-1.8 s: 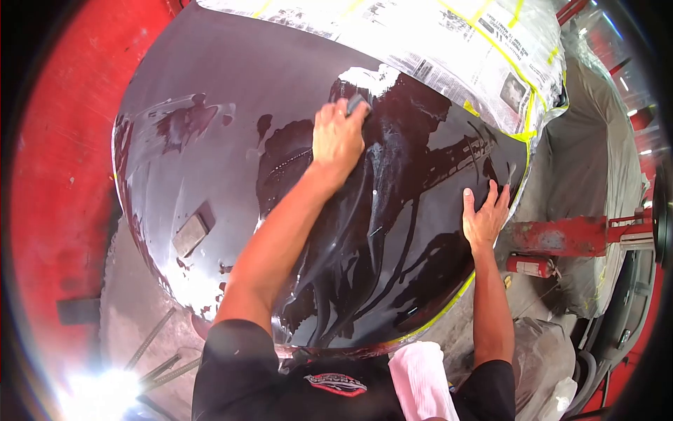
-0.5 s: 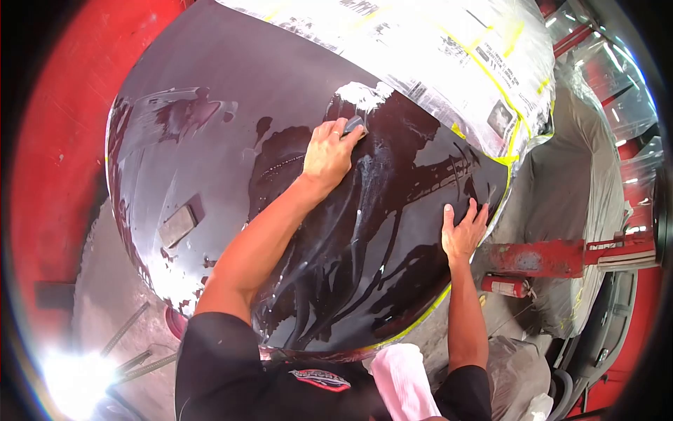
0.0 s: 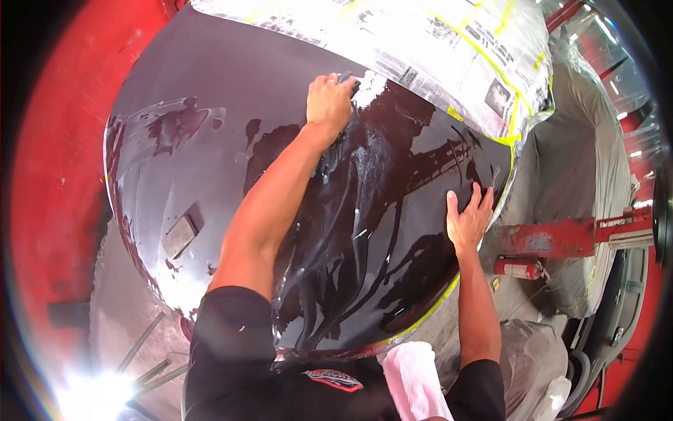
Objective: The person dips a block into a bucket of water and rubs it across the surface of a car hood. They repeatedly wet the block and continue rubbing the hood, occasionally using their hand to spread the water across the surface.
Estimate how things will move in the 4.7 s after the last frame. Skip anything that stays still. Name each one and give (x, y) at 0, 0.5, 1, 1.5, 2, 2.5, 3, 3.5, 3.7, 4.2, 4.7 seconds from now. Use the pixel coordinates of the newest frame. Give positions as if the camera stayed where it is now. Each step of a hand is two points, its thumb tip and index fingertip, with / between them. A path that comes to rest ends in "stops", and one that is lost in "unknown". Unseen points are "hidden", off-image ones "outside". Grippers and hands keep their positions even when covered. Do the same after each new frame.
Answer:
dark gray sanding block with sandpaper: (346, 83) (341, 108) (353, 87) (350, 116) (351, 89) (352, 107) (352, 99) (352, 110) (340, 78) (357, 105) (347, 78)
left hand: (342, 94)/(352, 80) (338, 117)/(349, 105) (351, 101)/(361, 87) (346, 125)/(356, 111) (352, 95)/(357, 83) (349, 118)/(361, 105) (346, 109)/(357, 99) (354, 121)/(358, 112) (339, 88)/(347, 77) (361, 112)/(367, 102) (346, 84)/(352, 75)

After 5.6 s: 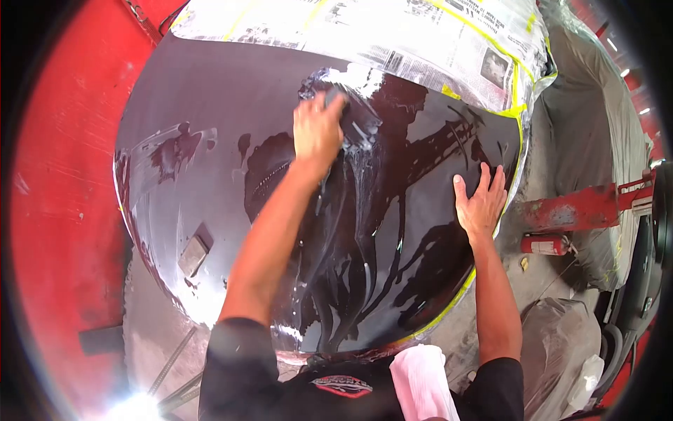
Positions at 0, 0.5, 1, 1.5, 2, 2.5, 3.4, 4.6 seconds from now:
dark gray sanding block with sandpaper: (333, 99) (333, 89) (326, 99) (340, 84) (360, 143) (380, 161) (319, 122) (311, 138)
left hand: (332, 111)/(342, 95) (335, 99)/(342, 86) (325, 110)/(330, 95) (338, 87)/(344, 74) (351, 158)/(370, 142) (370, 177)/(387, 161) (314, 130)/(324, 111) (308, 158)/(316, 134)

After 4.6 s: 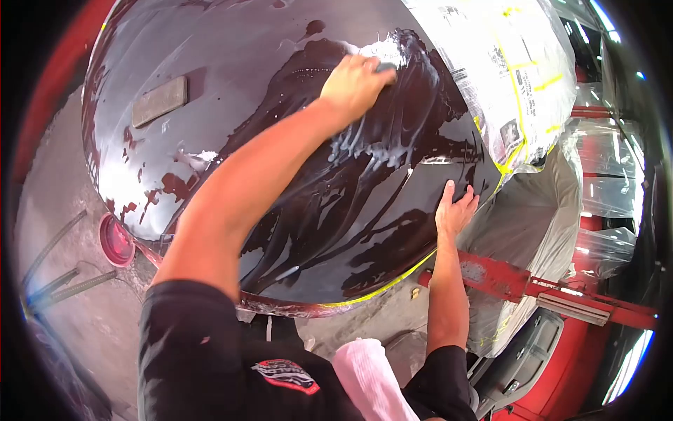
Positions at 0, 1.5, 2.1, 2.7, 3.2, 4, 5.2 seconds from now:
dark gray sanding block with sandpaper: (383, 72) (345, 136) (365, 145) (212, 269) (301, 266) (248, 264) (250, 265)
flat gray rectangular squeegee block: (160, 101) (160, 101) (160, 101) (160, 101) (160, 101) (151, 113) (272, 73)
left hand: (365, 84)/(390, 72) (324, 149)/(351, 134) (363, 160)/(371, 142) (219, 272)/(193, 249) (311, 269)/(292, 255) (249, 259)/(230, 248) (252, 260)/(234, 247)
right hand: (450, 181)/(471, 185) (450, 180)/(472, 184) (450, 180)/(472, 184) (446, 181)/(466, 183) (305, 287)/(314, 257) (158, 117)/(157, 97) (286, 89)/(274, 66)

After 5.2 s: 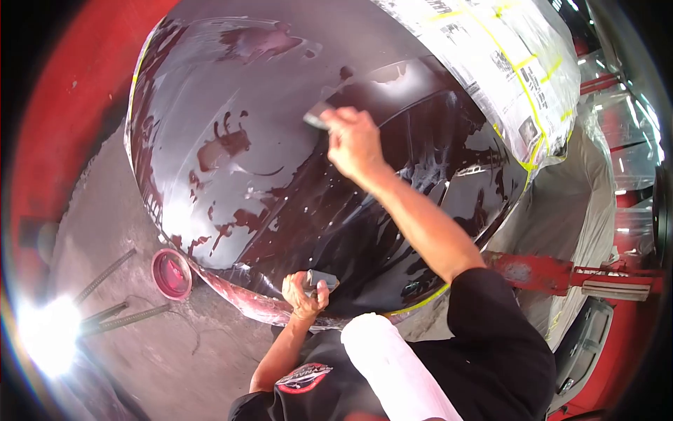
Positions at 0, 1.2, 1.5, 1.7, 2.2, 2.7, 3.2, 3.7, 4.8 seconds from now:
dark gray sanding block with sandpaper: (320, 282) (317, 282) (319, 281) (319, 284) (315, 288) (322, 280) (304, 292) (221, 353) (207, 337)
flat gray rectangular squeegee block: (321, 118) (479, 101) (429, 97) (303, 184) (295, 249) (490, 116) (307, 226) (349, 228) (229, 282)
left hand: (321, 277)/(304, 268) (317, 280)/(300, 269) (320, 279)/(303, 270) (318, 280)/(305, 274) (312, 286)/(296, 275) (321, 278)/(303, 270) (299, 294)/(280, 281) (209, 349)/(209, 356) (203, 323)/(197, 328)
right hand: (336, 131)/(323, 112) (482, 109)/(486, 97) (436, 108)/(433, 92) (317, 203)/(302, 190) (308, 265)/(292, 253) (493, 123)/(497, 111) (315, 244)/(304, 227) (359, 250)/(360, 235) (231, 303)/(223, 288)

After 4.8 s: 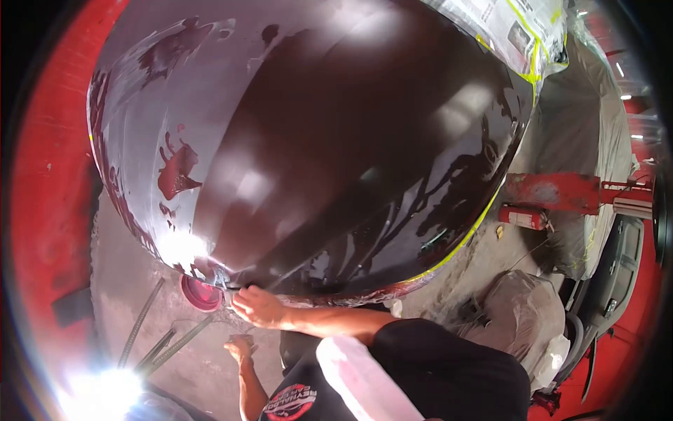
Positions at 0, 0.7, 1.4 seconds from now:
dark gray sanding block with sandpaper: (244, 342) (220, 335) (238, 246)
flat gray rectangular squeegee block: (238, 290) (313, 251) (274, 205)
left hand: (235, 331)/(233, 337) (212, 326)/(210, 330) (231, 241)/(223, 229)
right hand: (246, 311)/(234, 299) (321, 259)/(321, 232) (283, 242)/(285, 212)

